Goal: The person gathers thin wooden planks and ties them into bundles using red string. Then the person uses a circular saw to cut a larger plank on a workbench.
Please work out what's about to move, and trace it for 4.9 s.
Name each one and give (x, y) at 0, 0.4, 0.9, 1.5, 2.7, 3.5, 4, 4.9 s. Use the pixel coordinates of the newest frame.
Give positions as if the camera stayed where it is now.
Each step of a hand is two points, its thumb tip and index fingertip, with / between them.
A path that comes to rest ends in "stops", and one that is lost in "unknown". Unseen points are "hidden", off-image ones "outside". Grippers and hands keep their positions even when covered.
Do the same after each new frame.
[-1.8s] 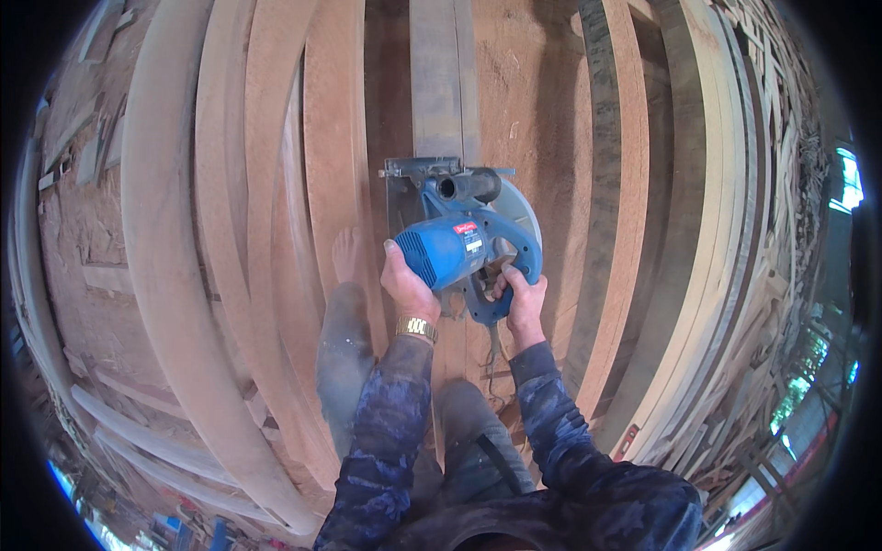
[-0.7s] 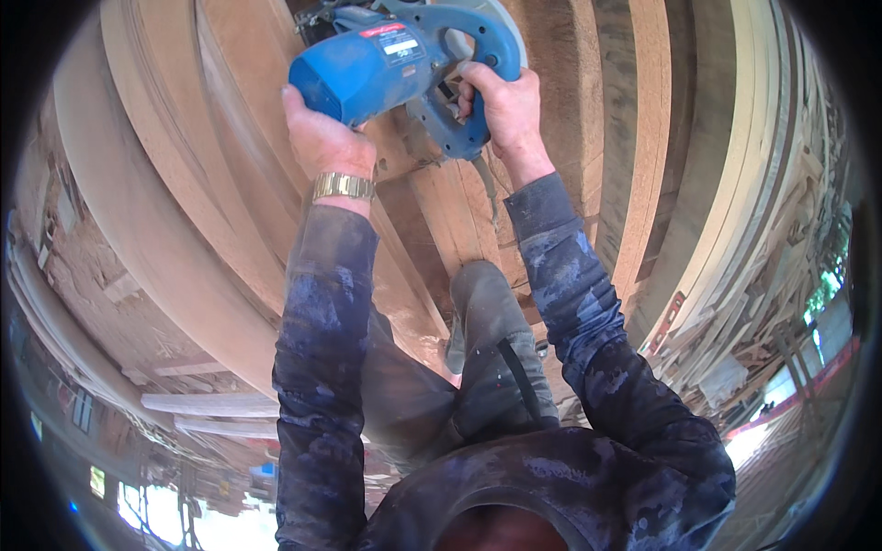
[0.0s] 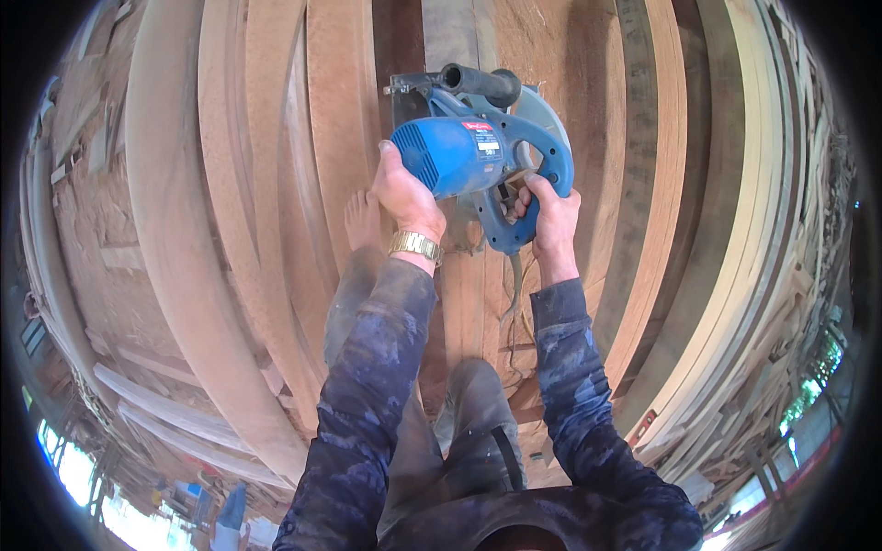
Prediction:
blue circular saw: (477, 152) (476, 142) (469, 124) (468, 122) (469, 114) stops
left hand: (379, 145)/(409, 140) (378, 127)/(404, 122) (360, 94)/(378, 88) (378, 119)/(396, 114) (380, 112)/(398, 107) (382, 109)/(399, 103) (383, 107)/(397, 103) (387, 97)/(400, 94)
right hand: (532, 176)/(528, 190) (531, 160)/(524, 175) (509, 133)/(505, 154) (521, 144)/(517, 153) (523, 141)/(523, 149) (524, 138)/(522, 148) (523, 136)/(521, 145) (535, 129)/(534, 136)

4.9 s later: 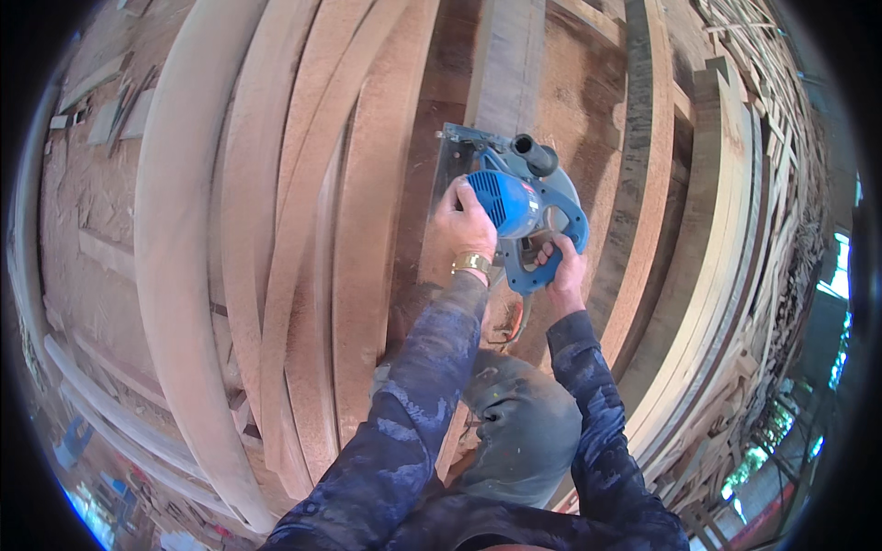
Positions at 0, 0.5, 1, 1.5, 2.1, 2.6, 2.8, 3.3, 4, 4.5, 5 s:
blue circular saw: (515, 207) (520, 180) (520, 168) (525, 151) stops
left hand: (462, 178)/(465, 176) (467, 154)/(474, 157) (475, 144)/(480, 145) (465, 119)/(472, 124) (463, 118)/(469, 122) (469, 110)/(477, 117) (471, 109)/(474, 112) (469, 111)/(475, 116) (443, 116)/(455, 133) (444, 116)/(462, 140) (434, 123)/(468, 134)
right hand: (557, 233)/(554, 238) (568, 211)/(561, 214) (574, 202)/(567, 203) (563, 184)/(560, 189) (564, 180)/(558, 185) (569, 176)/(564, 181) (572, 174)/(566, 178) (568, 174)/(563, 180) (551, 185)/(545, 194) (553, 185)/(547, 195) (561, 184)/(557, 193)

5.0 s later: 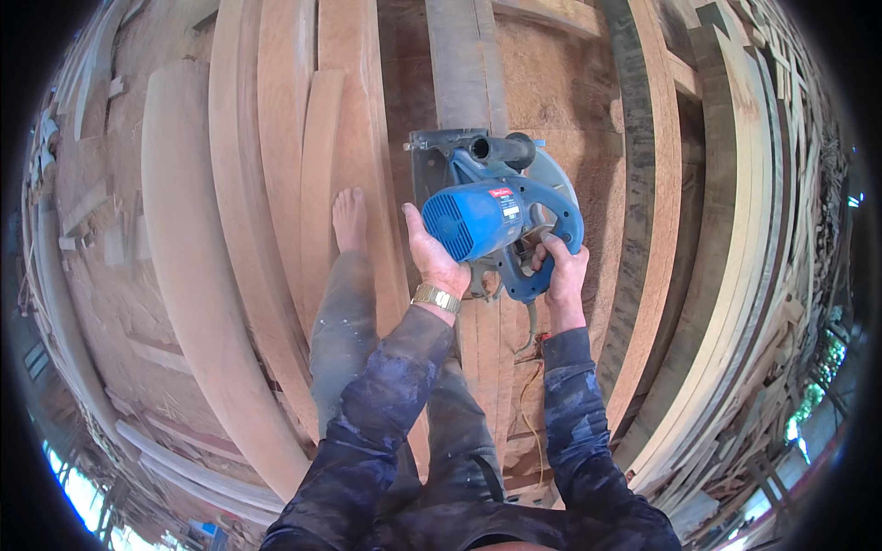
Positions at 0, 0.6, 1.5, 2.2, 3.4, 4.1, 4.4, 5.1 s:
blue circular saw: (496, 214) (497, 214) (487, 192) stops
left hand: (400, 210)/(441, 199) (398, 214)/(439, 205) (388, 182)/(416, 184) (394, 178)/(418, 181) (395, 176)/(414, 171) (399, 176)/(424, 173) (401, 177)/(427, 172) (401, 175)/(432, 179)
right hand: (547, 236)/(545, 245) (550, 237)/(547, 247) (533, 217)/(528, 227) (534, 215)/(529, 223) (537, 210)/(534, 222) (539, 206)/(536, 214) stops

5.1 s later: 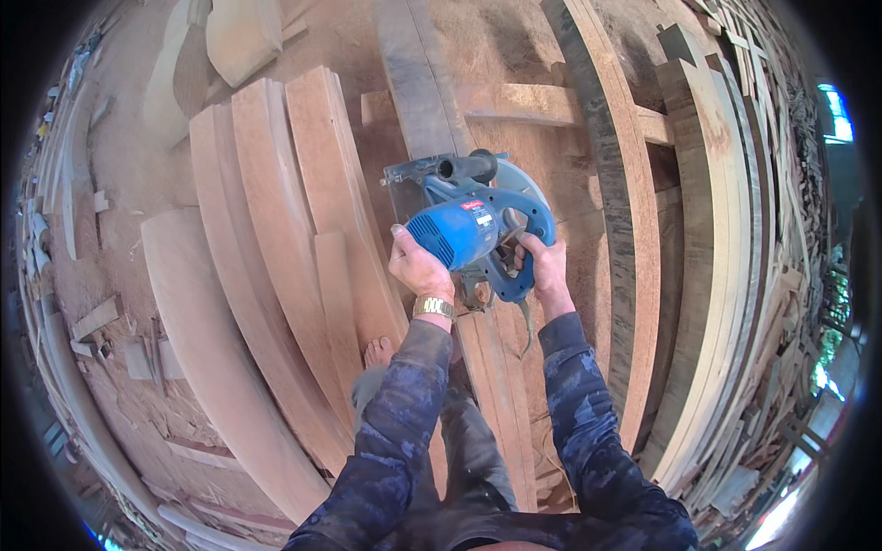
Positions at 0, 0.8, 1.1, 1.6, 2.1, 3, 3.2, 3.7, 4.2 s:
blue circular saw: (473, 225) (470, 218) (472, 221) (470, 213) (466, 202) (460, 178) (458, 174) (457, 157) (457, 141)
left hand: (390, 225)/(420, 225) (384, 210)/(411, 211) (387, 213)/(420, 222) (387, 210)/(421, 216) (381, 194)/(418, 202) (373, 171)/(402, 178) (373, 162)/(395, 173) (369, 147)/(405, 156) (372, 130)/(402, 137)
right hand: (523, 235)/(521, 243) (518, 224)/(516, 233) (522, 229)/(521, 237) (524, 224)/(522, 232) (521, 210)/(520, 218) (512, 189)/(511, 198) (510, 183)/(507, 189) (510, 166)/(508, 176) (510, 150)/(507, 157)

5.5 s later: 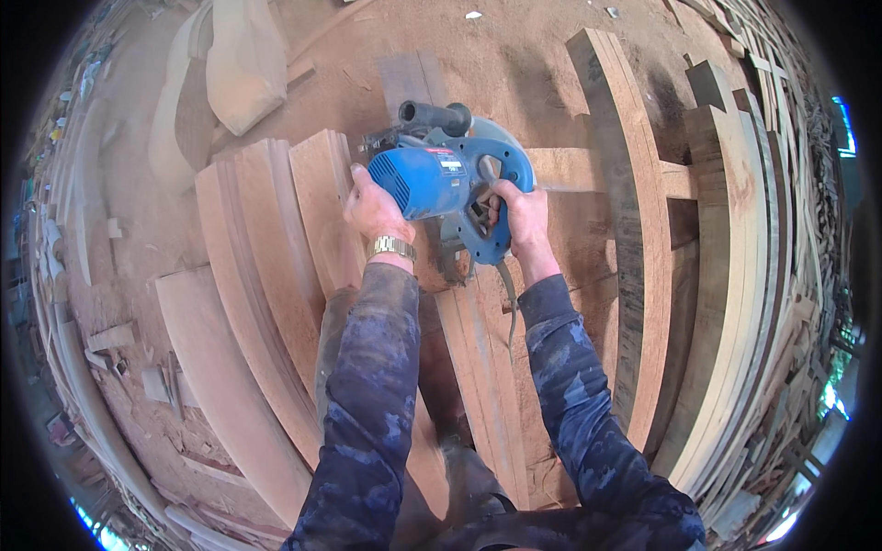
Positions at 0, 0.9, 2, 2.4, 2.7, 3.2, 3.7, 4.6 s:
blue circular saw: (445, 179) (463, 188) (433, 143) (427, 121) (438, 128) (443, 109) (444, 104) (442, 88)
left hand: (353, 166)/(380, 174) (387, 195)/(396, 217) (381, 182)/(367, 178) (370, 154)/(360, 159) (363, 128)/(355, 136) (359, 103)/(354, 124) (358, 92)/(349, 109) (352, 76)/(347, 97)
right hand: (497, 184)/(495, 195) (515, 183)/(513, 191) (487, 129)/(485, 142) (481, 99)/(478, 113) (485, 71)/(482, 78) (483, 46)/(481, 55) (472, 30)/(472, 35) (468, 12)/(470, 18)

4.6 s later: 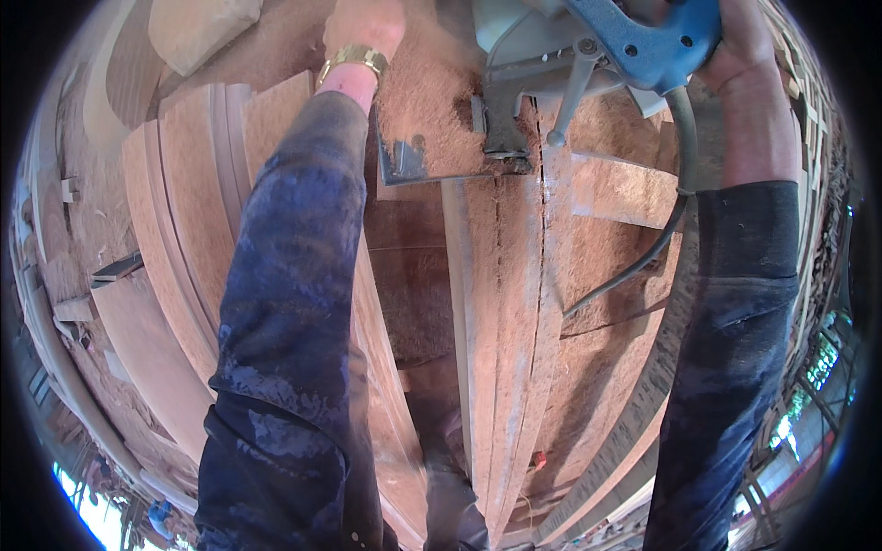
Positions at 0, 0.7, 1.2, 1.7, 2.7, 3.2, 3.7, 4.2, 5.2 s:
blue circular saw: (551, 34) (548, 7) outside outside outside outside outside outside (470, 476)
left hand: outside/(358, 15) outside/(359, 1) outside outside outside outside outside outside (376, 294)/(362, 274)

